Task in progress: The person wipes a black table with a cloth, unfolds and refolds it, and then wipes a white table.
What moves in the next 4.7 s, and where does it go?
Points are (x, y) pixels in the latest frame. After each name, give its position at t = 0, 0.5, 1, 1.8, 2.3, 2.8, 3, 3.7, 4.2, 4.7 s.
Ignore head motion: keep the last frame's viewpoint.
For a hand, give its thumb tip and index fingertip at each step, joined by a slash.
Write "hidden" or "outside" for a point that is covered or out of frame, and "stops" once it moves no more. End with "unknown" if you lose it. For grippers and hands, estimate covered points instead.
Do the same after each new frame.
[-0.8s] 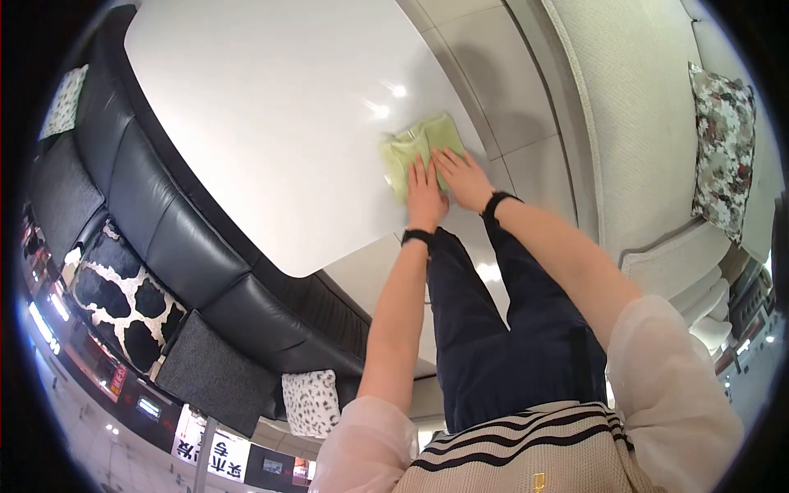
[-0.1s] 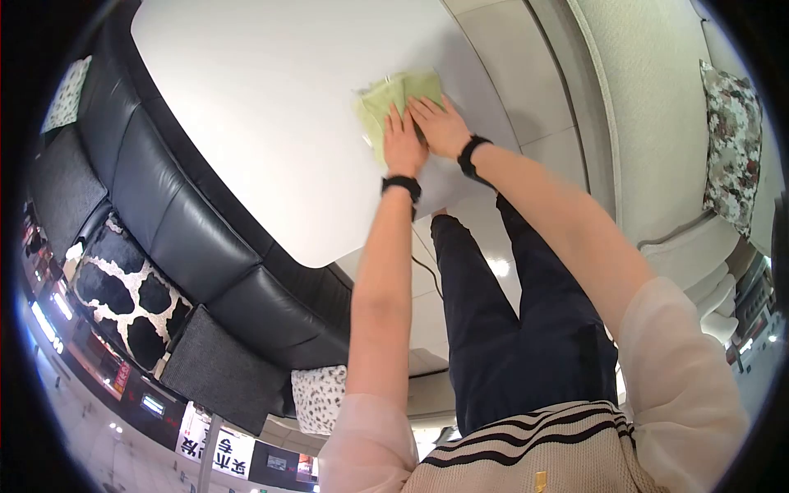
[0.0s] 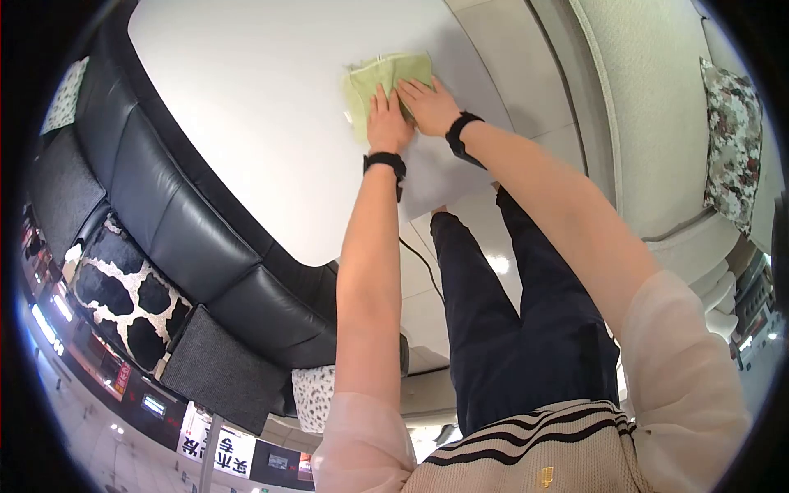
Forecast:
light green cloth: (385, 85) (411, 137) (423, 160) (364, 210) (387, 194) (459, 146) (467, 131) (462, 86) (460, 71) (416, 27)
left hand: (412, 124)/(395, 91) (441, 181)/(424, 144) (449, 204)/(434, 170) (397, 242)/(375, 214) (419, 227)/(400, 199) (489, 187)/(470, 153) (501, 173)/(476, 139) (508, 123)/(470, 92) (507, 107)/(467, 77) (484, 44)/(430, 29)
right hand: (419, 121)/(401, 90) (449, 170)/(425, 140) (456, 197)/(437, 169) (394, 236)/(375, 213) (419, 226)/(400, 198) (491, 185)/(474, 152) (501, 168)/(483, 138) (495, 108)/(476, 87) (494, 92)/(475, 75) (458, 35)/(432, 26)

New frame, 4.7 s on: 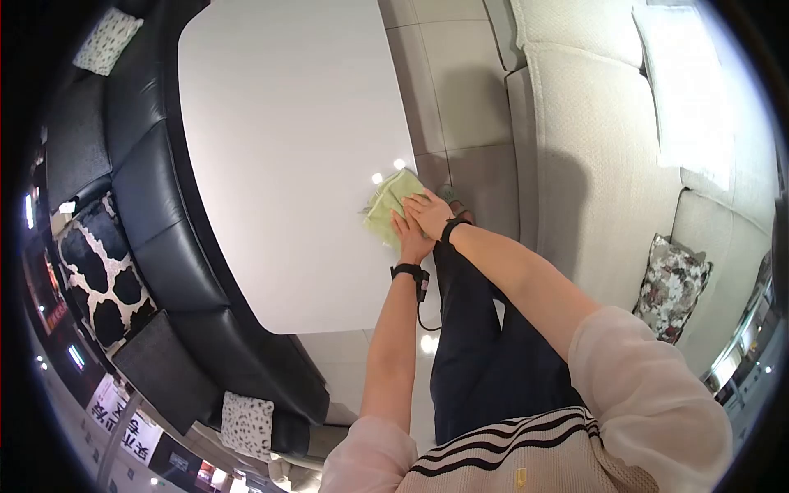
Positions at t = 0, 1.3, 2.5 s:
light green cloth: (393, 202) (376, 110) (334, 39)
right hand: (420, 222)/(405, 206) (409, 113)/(390, 112) (370, 26)/(341, 30)

